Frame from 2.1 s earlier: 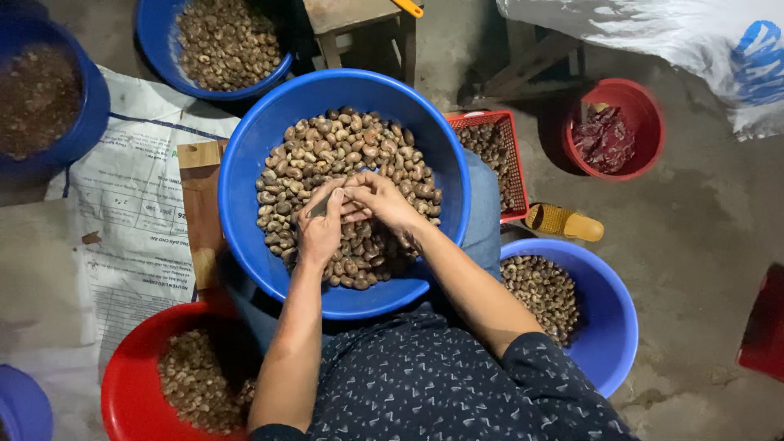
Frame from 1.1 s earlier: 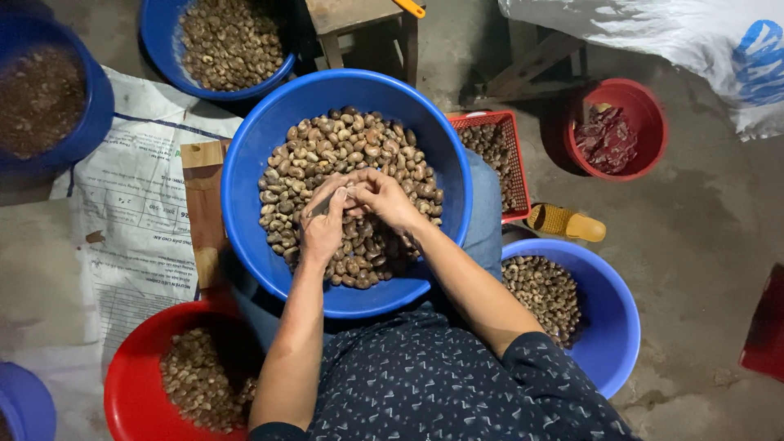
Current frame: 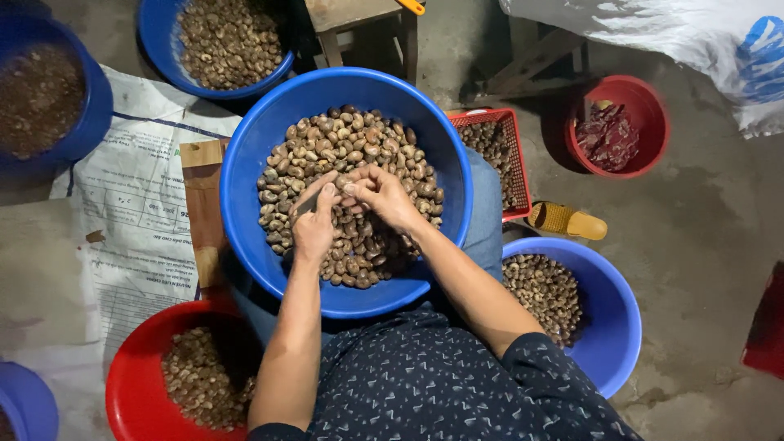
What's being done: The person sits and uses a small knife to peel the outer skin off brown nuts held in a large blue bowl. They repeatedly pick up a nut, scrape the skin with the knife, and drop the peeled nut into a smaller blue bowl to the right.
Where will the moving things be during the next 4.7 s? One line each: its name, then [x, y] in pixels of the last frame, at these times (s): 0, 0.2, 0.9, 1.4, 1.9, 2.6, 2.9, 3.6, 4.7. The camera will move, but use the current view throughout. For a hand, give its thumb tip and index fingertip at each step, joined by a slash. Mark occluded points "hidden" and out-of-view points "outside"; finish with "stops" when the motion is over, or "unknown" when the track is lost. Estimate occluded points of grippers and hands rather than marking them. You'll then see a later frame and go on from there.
left hand: [329, 183]/[334, 171] [336, 187]/[340, 178] [341, 189]/[344, 181] [345, 190]/[348, 182] [341, 186]/[346, 178] [342, 187]/[346, 178] [345, 190]/[348, 179] [336, 189]/[338, 181] [333, 186]/[337, 180]
right hand: [344, 188]/[347, 178] [338, 196]/[342, 174] [348, 194]/[348, 175] [346, 196]/[345, 179] [354, 178]/[353, 171] [358, 175]/[359, 178] [357, 177]/[359, 177] [347, 190]/[342, 177] [349, 187]/[345, 171]

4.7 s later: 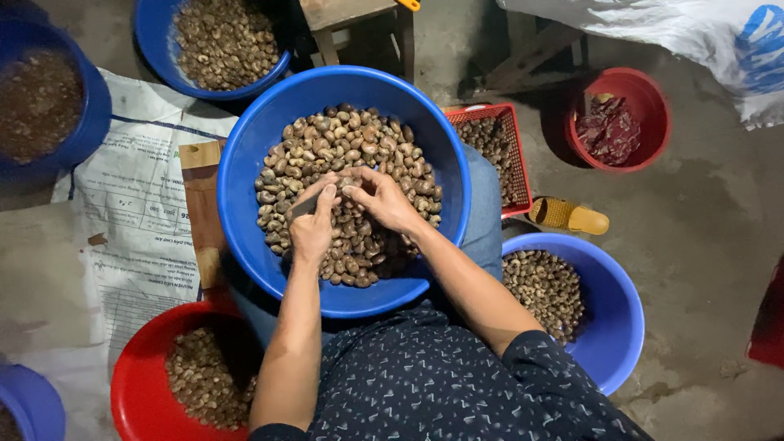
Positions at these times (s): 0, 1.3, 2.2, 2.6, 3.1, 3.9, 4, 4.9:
small dark-bladed knife: [309, 205] [310, 205] [303, 205] [305, 203] [293, 200] [300, 200] [305, 201] [322, 208]
brown nut: [344, 185] [345, 183] [341, 182] [341, 183] [506, 188] hidden hidden hidden
left hand: [331, 186]/[334, 180] [334, 187]/[337, 180] [327, 185]/[332, 176] [328, 186]/[331, 177] [310, 183]/[317, 178] [320, 187]/[321, 176] [322, 187]/[324, 177] [340, 188]/[343, 180]
right hand: [347, 187]/[343, 170] [347, 187]/[344, 174] [348, 179]/[342, 178] [348, 181]/[343, 186] [511, 190]/[509, 183] [505, 198]/[507, 185] [437, 186]/[434, 172] [353, 190]/[345, 169]

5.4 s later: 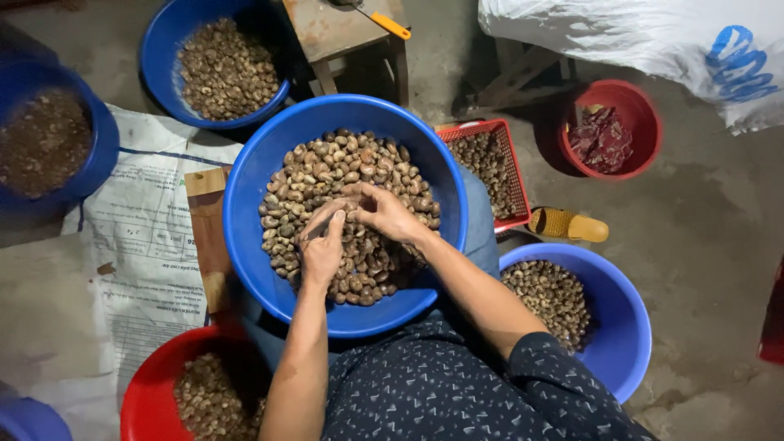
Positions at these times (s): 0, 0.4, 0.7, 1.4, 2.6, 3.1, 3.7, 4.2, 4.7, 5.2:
small dark-bladed knife: [320, 228] [322, 229] [322, 227] [319, 227] [318, 227] [315, 225] [316, 224] [302, 224] [311, 208] [316, 210]
brown nut: [349, 211] [352, 214] [351, 212] [349, 210] [351, 211] [348, 207] [350, 203] [413, 192] hidden hidden
left hand: [342, 211]/[346, 204] [346, 212]/[349, 206] [345, 213]/[349, 207] [339, 213]/[343, 203] [343, 213]/[345, 203] [334, 212]/[338, 202] [342, 212]/[343, 200] [324, 206]/[329, 198] [328, 196]/[330, 189] [325, 196]/[326, 188]
right hand: [352, 214]/[340, 186] [352, 215]/[344, 189] [351, 217]/[344, 190] [352, 217]/[343, 194] [351, 217]/[344, 193] [349, 206]/[343, 202] [353, 200]/[343, 198] [417, 194]/[411, 189] [552, 276]/[558, 288] [487, 204]/[483, 191]

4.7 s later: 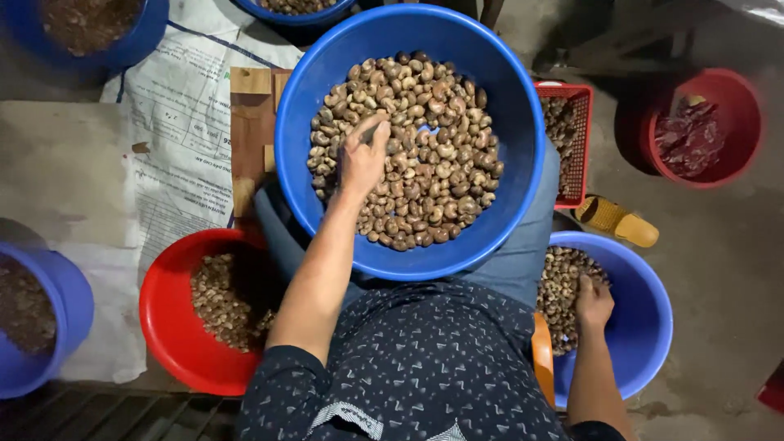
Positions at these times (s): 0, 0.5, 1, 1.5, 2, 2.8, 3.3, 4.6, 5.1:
left hand: [388, 125]/[391, 119] [386, 125]/[388, 116] [393, 131]/[396, 122] [395, 130]/[398, 120] [401, 134]/[406, 126] [397, 133]/[405, 124] [403, 136]/[409, 129] stops
right hand: [586, 269]/[586, 282] [566, 176]/[567, 160] [452, 120]/[451, 110] [404, 130]/[403, 126] [406, 134]/[409, 128] [406, 134]/[408, 130] [407, 131]/[404, 122] [404, 138]/[401, 123] [404, 138]/[401, 127]

